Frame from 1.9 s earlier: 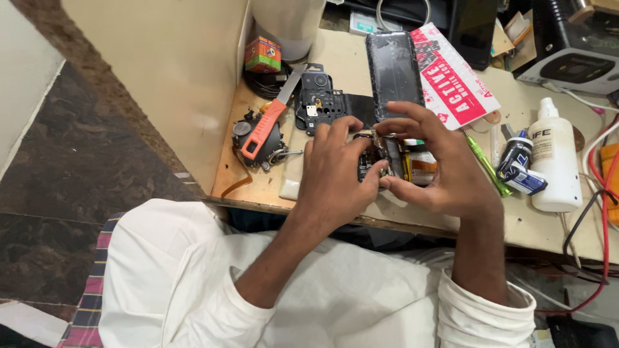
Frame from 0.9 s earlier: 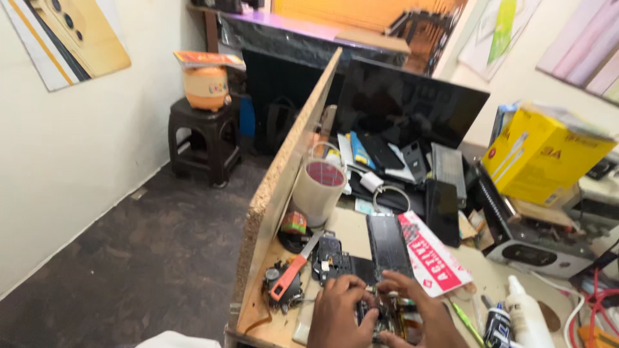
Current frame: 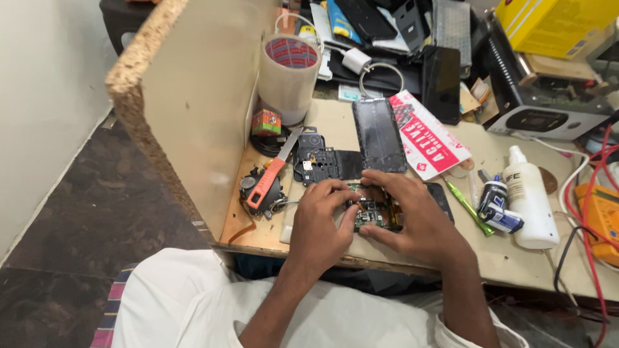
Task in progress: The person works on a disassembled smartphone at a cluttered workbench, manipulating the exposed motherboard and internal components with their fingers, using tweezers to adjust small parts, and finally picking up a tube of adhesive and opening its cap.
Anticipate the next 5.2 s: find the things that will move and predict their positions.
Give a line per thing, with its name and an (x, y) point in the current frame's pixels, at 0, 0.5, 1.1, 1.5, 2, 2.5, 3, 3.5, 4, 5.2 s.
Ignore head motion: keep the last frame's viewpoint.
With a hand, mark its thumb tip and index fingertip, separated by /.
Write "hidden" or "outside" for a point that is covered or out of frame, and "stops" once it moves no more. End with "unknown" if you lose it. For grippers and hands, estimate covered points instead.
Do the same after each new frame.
opened smartphone with exposed motherboard: (387, 207) (392, 218) (395, 219) (397, 219) (398, 219) (401, 219) (401, 220) (397, 220) (391, 218) (390, 217)
left hand: (356, 212)/(358, 198) (361, 231)/(352, 178) (363, 233)/(357, 176) (365, 241)/(358, 173) (366, 244)/(362, 173) (365, 242)/(364, 175) (364, 242)/(364, 176) (364, 243)/(363, 193) (370, 248)/(363, 183) (368, 248)/(356, 175)
right hand: (364, 237)/(368, 175) (371, 243)/(376, 185) (391, 239)/(382, 190) (391, 239)/(384, 188) (416, 225)/(411, 177) (413, 227)/(404, 186) (411, 227)/(405, 185) (397, 231)/(389, 204) (379, 251)/(385, 222) (392, 247)/(390, 229)

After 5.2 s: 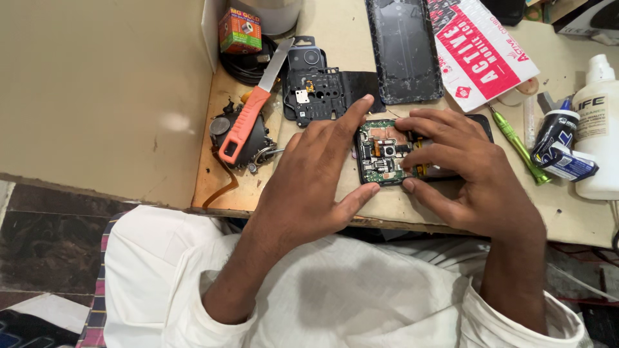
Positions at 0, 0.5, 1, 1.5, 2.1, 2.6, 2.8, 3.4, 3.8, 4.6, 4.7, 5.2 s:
opened smartphone with exposed motherboard: (406, 152) (409, 151) (408, 150) (418, 148) (420, 150) (410, 143) (408, 140) (407, 144) (404, 143) (405, 137) (404, 140) (407, 143)
left hand: (376, 191)/(362, 95) (379, 192)/(372, 99) (379, 189)/(385, 123) (391, 193)/(393, 132) (393, 190)/(396, 136) (389, 172)/(371, 105) (390, 175)/(372, 107) (391, 183)/(384, 119) (391, 184)/(381, 112) (387, 184)/(373, 101) (380, 180)/(365, 96) (373, 175)/(377, 87)
right hand: (406, 189)/(405, 166) (407, 181)/(405, 163) (422, 177)/(411, 159) (439, 154)/(430, 120) (437, 157)/(421, 136) (425, 142)/(422, 113) (420, 138)/(420, 108) (395, 161)/(397, 122) (385, 165)/(394, 121) (392, 164)/(396, 124) (396, 166)/(396, 129) (394, 167)/(388, 132)

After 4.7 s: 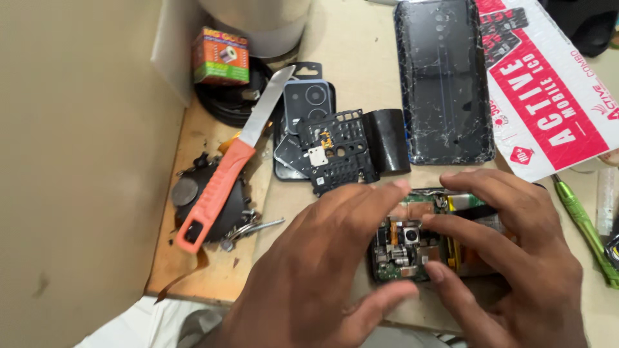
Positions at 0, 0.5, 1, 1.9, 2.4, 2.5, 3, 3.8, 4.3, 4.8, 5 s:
opened smartphone with exposed motherboard: (443, 242) (447, 247) (450, 258) (446, 257) (454, 254) (456, 254) (450, 256) (450, 254) (451, 263) (449, 257) (447, 253)
left hand: (404, 296)/(392, 187) (393, 281)/(412, 174) (356, 282)/(394, 221) (361, 274)/(393, 200) (361, 276)/(392, 197) (361, 271)/(382, 191) (358, 264)/(378, 204) (357, 267)/(378, 210) (360, 272)/(385, 211) (388, 292)/(409, 225) (392, 289)/(412, 228)
right hand: (424, 263)/(429, 214) (421, 263)/(417, 218) (439, 298)/(425, 275) (395, 288)/(403, 223) (385, 285)/(401, 225) (384, 283)/(398, 225) (387, 271)/(398, 219) (389, 272)/(397, 224) (478, 247)/(475, 216) (465, 247)/(459, 213) (454, 247)/(454, 215)

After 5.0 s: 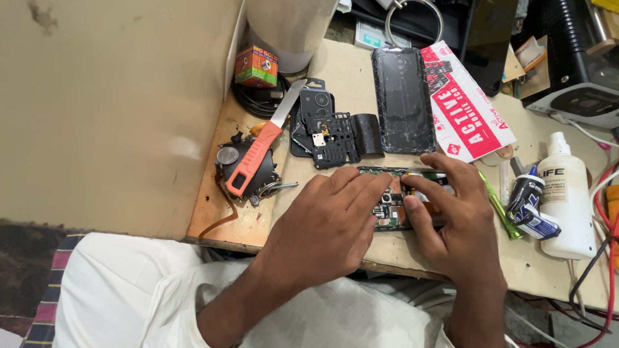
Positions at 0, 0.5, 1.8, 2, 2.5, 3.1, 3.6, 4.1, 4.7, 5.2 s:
left hand: (372, 223)/(386, 176) (376, 227)/(385, 173) (376, 227)/(391, 177) (377, 227)/(391, 177) (377, 227)/(391, 177) (378, 227)/(393, 178) (382, 227)/(395, 179) (383, 228)/(394, 179) (382, 229)/(393, 180) (380, 229)/(387, 196)
right hand: (410, 199)/(410, 178) (392, 212)/(406, 182) (407, 224)/(408, 181) (430, 217)/(417, 177) (415, 228)/(414, 186) (412, 235)/(409, 188) (407, 229)/(410, 190) (414, 217)/(413, 178) (422, 232)/(410, 185) (425, 241)/(429, 187)

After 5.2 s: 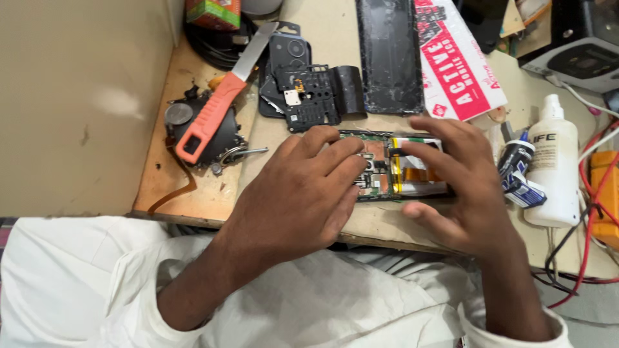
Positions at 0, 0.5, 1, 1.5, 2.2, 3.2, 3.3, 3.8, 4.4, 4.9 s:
opened smartphone with exposed motherboard: (393, 167) (391, 165) (389, 164) (393, 169) (386, 171) (372, 172) (373, 170) (391, 169) (391, 168) (376, 150)
left hand: (354, 194)/(363, 158) (356, 195)/(366, 155) (354, 195)/(366, 155) (353, 194)/(359, 154) (344, 180)/(350, 141) (326, 166)/(341, 127) (324, 161)/(339, 125) (354, 188)/(353, 147) (355, 185)/(362, 143) (346, 173)/(349, 140)
right hand: (401, 206)/(409, 148) (389, 209)/(397, 171) (382, 234)/(398, 185) (393, 224)/(398, 181) (366, 205)/(375, 157) (326, 214)/(356, 146) (326, 216)/(357, 146) (400, 189)/(405, 153) (374, 186)/(387, 148) (369, 162)/(382, 142)

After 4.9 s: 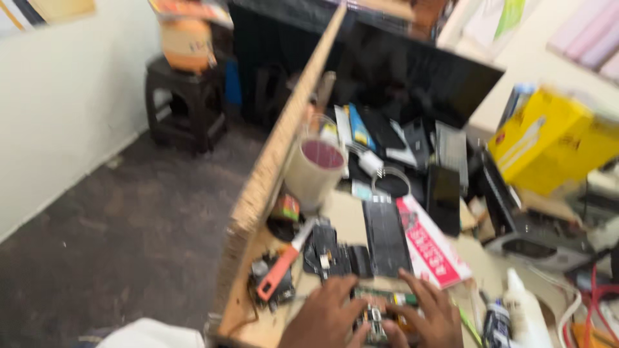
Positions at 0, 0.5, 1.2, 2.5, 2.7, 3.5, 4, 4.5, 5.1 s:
opened smartphone with exposed motherboard: (387, 311) (386, 321) (395, 321) (401, 323) stops
white LIFE plastic bottle: (526, 314) (526, 314) (526, 314) (526, 314) (526, 314) (526, 314) (526, 314) (526, 314) outside
left hand: (364, 330)/(364, 301) (362, 336)/(362, 305) outside/(365, 309) outside outside (295, 330)/(293, 329) (350, 342)/(348, 339) outside/(355, 345) outside
right hand: (383, 322)/(391, 305) (381, 331)/(391, 305) (407, 330)/(405, 309) (390, 342)/(384, 322) outside outside outside outside (603, 314)/outside

